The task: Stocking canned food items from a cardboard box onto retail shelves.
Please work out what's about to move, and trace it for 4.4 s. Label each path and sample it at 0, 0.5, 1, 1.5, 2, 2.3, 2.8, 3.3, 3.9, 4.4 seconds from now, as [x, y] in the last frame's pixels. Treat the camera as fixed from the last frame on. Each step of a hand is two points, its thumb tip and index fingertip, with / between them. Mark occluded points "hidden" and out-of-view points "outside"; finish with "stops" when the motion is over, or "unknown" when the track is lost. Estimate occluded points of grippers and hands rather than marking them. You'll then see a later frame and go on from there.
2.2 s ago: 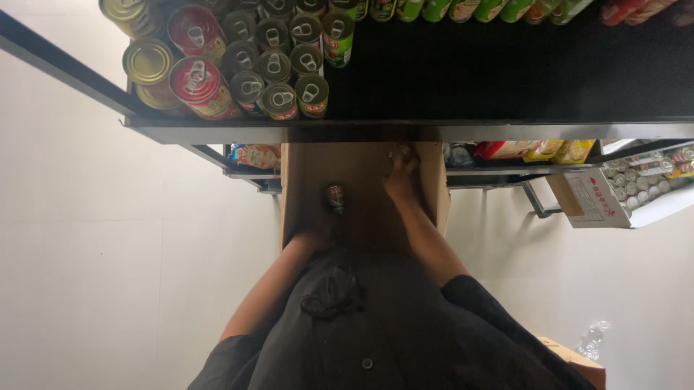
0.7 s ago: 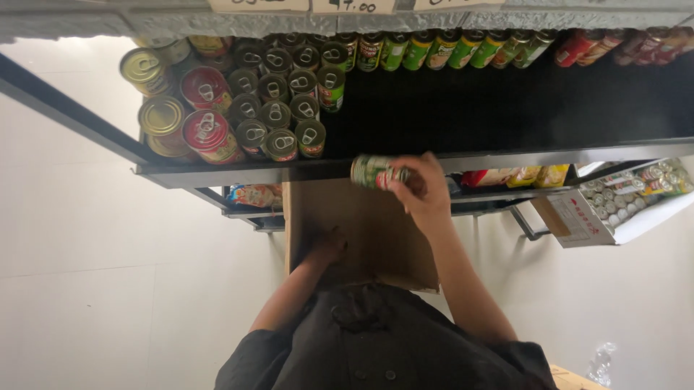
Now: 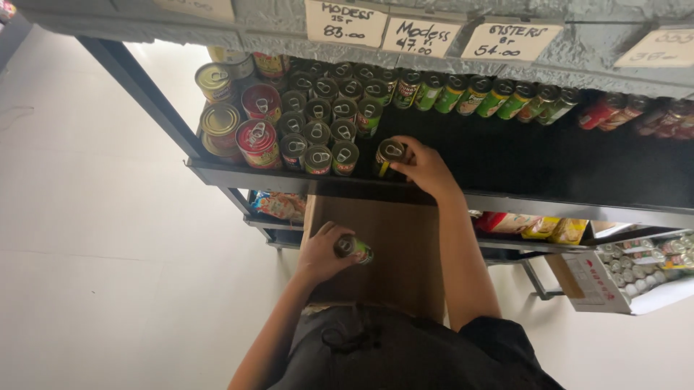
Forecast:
brown cardboard box: [374, 258] [374, 258] [374, 258] [374, 258] [374, 258] [374, 258] [372, 252] [390, 283] [486, 354] [558, 355]
green-label pull-tab can: [390, 156] [378, 142] [386, 128] [420, 126] [400, 106] [394, 108] [394, 108] [394, 108] hidden hidden
green-label pull-tab can: [354, 249] [357, 241] [375, 188] [377, 124] [375, 120] [367, 131] [367, 131] [367, 131] hidden hidden
left hand: [360, 258]/[351, 234] [365, 249]/[356, 224] [380, 201]/[369, 166] [376, 141]/[382, 117] [372, 150]/[376, 126] [366, 222]/[373, 208] [312, 248]/[306, 229] [324, 288]/[325, 264] [453, 353]/[459, 330] [533, 316]/[547, 305]
right hand: [388, 167]/[392, 141] [376, 159]/[387, 137] [380, 142]/[393, 125] [413, 128]/[420, 123] [391, 117]/[409, 104] [404, 164]/[402, 150] [433, 285]/[446, 263] [457, 359]/[468, 337] outside outside

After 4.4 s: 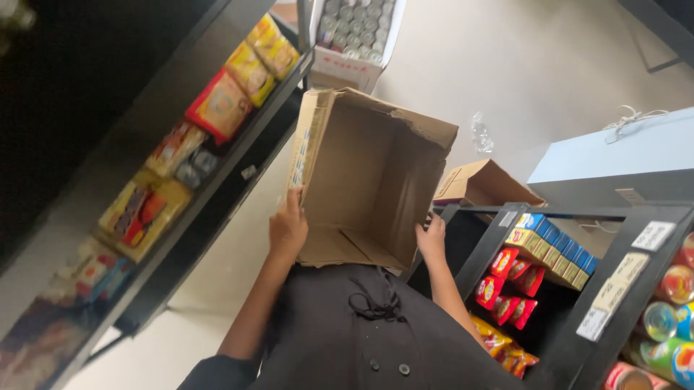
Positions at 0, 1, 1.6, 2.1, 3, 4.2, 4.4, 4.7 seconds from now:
brown cardboard box: [369, 181] outside outside outside outside outside outside outside
small pull-tab food can: hidden outside outside outside outside [374, 19] [375, 15] outside
left hand: [302, 207]/[299, 187] outside outside outside outside [396, 21]/[385, 9] [400, 12]/[381, 6] outside
right hand: [419, 222]/[430, 212] [499, 0]/outside outside outside outside outside outside outside

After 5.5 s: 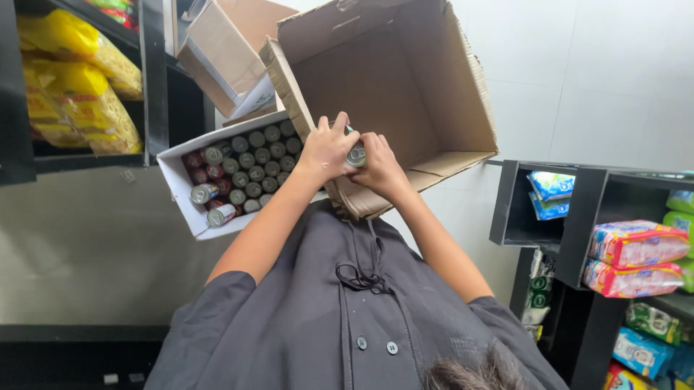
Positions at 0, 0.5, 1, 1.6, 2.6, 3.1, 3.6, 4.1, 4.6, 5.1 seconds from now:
brown cardboard box: [380, 97] [380, 104] [395, 104] [388, 98] [367, 96] [355, 94] [351, 98] [355, 94] [354, 92] [379, 83]
small pull-tab food can: [347, 134] [321, 132] hidden hidden hidden hidden hidden hidden hidden hidden
white-label pull-tab can: [221, 214] [221, 214] [221, 214] [221, 214] [221, 214] [224, 210] [211, 190] [223, 191] [220, 187] [300, 151]
yellow and blue label can: [204, 193] [204, 193] [204, 193] [204, 193] [204, 193] [204, 193] [194, 187] [206, 188] [201, 184] [276, 128]
left hand: [356, 167]/[354, 138] [358, 162]/[337, 131] [344, 157]/[352, 145] [354, 144]/[352, 108] [292, 141]/[283, 132] [239, 214]/[226, 202] [230, 195]/[183, 181] [235, 193]/[203, 183] [233, 188]/[215, 183] [310, 163]/[279, 142]
right hand: [352, 173]/[359, 137] [357, 166]/[350, 135] [365, 201]/[351, 185] [348, 130]/[342, 135] [334, 159]/[335, 137] [328, 174]/[322, 138] [320, 174]/[313, 139] [318, 175]/[313, 141] [319, 173]/[316, 139] [325, 169]/[328, 135]

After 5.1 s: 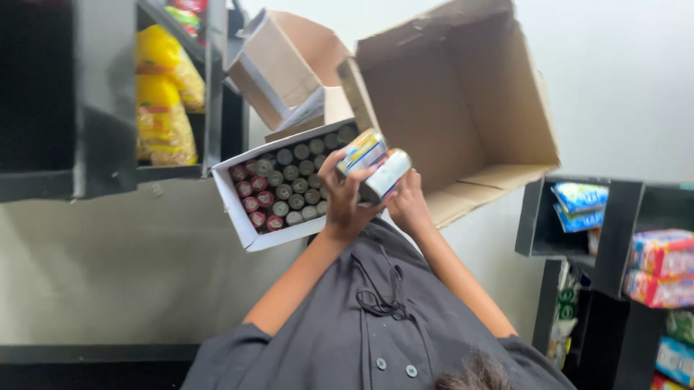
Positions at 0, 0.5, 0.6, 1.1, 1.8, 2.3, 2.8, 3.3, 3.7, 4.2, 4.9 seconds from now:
brown cardboard box: [447, 108] [446, 116] [442, 119] [430, 119] [442, 113] [444, 112] [443, 119] [452, 113] [460, 116] [445, 111] [452, 102]
white-label pull-tab can: [386, 175] [434, 152] [430, 155] hidden hidden hidden hidden hidden [257, 217] stops
yellow and blue label can: [361, 153] [419, 129] [413, 129] [386, 137] hidden hidden hidden [389, 131] stops
yellow and blue label can: [264, 167] [264, 167] [264, 167] [264, 167] [264, 167] [267, 164] [284, 173] [424, 148] [430, 171] [423, 123] [383, 141]
left hand: [387, 186]/[365, 166] [428, 164]/[433, 131] [419, 167]/[429, 137] [391, 159]/[398, 146] [385, 159]/[393, 150] [288, 182]/[277, 162] [295, 184]/[295, 176] [410, 180]/[422, 168] [431, 189]/[447, 157] [399, 188]/[370, 167] [400, 192]/[378, 166]
right hand: [387, 190]/[393, 157] [428, 166]/[432, 153] [419, 157]/[419, 146] [372, 163]/[374, 164] [386, 202]/[392, 189] [400, 192]/[406, 181] [398, 194]/[404, 182] [404, 188]/[409, 176] [443, 154]/[434, 152] [410, 133]/[411, 122] [388, 141]/[386, 133]

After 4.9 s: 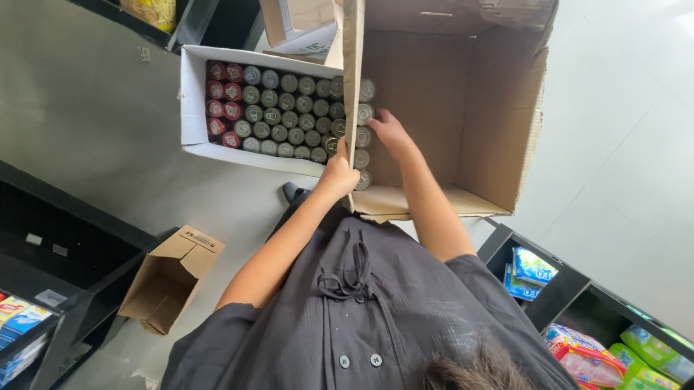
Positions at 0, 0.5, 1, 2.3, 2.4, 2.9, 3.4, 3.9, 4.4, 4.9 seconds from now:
brown cardboard box: [445, 108] [444, 107] [293, 111] [231, 118] stops
yellow and blue label can: [363, 114] [199, 98] stops
gold-top pull-tab can: hidden hidden hidden [327, 140] [327, 140] [338, 132] [362, 165] [259, 162] [269, 182] [280, 205]
gold-top pull-tab can: hidden hidden hidden hidden hidden hidden [374, 141] [260, 117] [285, 140] [300, 148]
left hand: [351, 170]/[344, 135] [346, 159]/[334, 114] [213, 139]/[195, 110] [325, 160]/[318, 138] [326, 160]/[323, 132] [349, 128]/[334, 128] [364, 167]/[374, 149] [279, 158]/[265, 145] [281, 150]/[279, 150] [324, 203]/[315, 205]
right hand: [370, 118]/[375, 111] [501, 167]/[527, 152] [365, 169]/[376, 152] [419, 124]/[417, 124] [417, 121]/[414, 120] [375, 136]/[372, 133] [382, 150]/[364, 123] [278, 119]/[251, 95] [273, 147]/[262, 141] [296, 145]/[287, 152]

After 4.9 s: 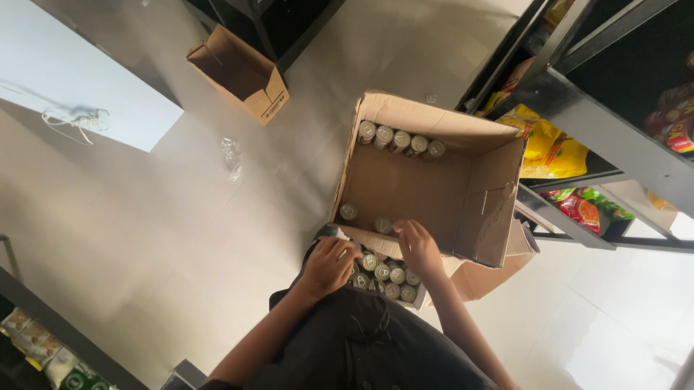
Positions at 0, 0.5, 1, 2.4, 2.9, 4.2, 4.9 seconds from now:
brown cardboard box: [428, 179] [428, 179] [428, 179] [428, 179] [429, 183] [427, 202] [403, 209]
gold-top pull-tab can: hidden hidden hidden [407, 220] [397, 225] [383, 227] [383, 227]
left hand: [355, 257]/[357, 251] [343, 274]/[348, 264] [354, 273]/[354, 263] [357, 269]/[358, 255] [358, 253]/[364, 236] [349, 236]/[361, 229] [363, 275]/[369, 267]
right hand: [403, 235]/[396, 226] [405, 277]/[389, 253] [403, 304]/[393, 297] [410, 229]/[405, 208] [395, 233]/[392, 218] [397, 297]/[389, 302] [382, 288]/[383, 287]

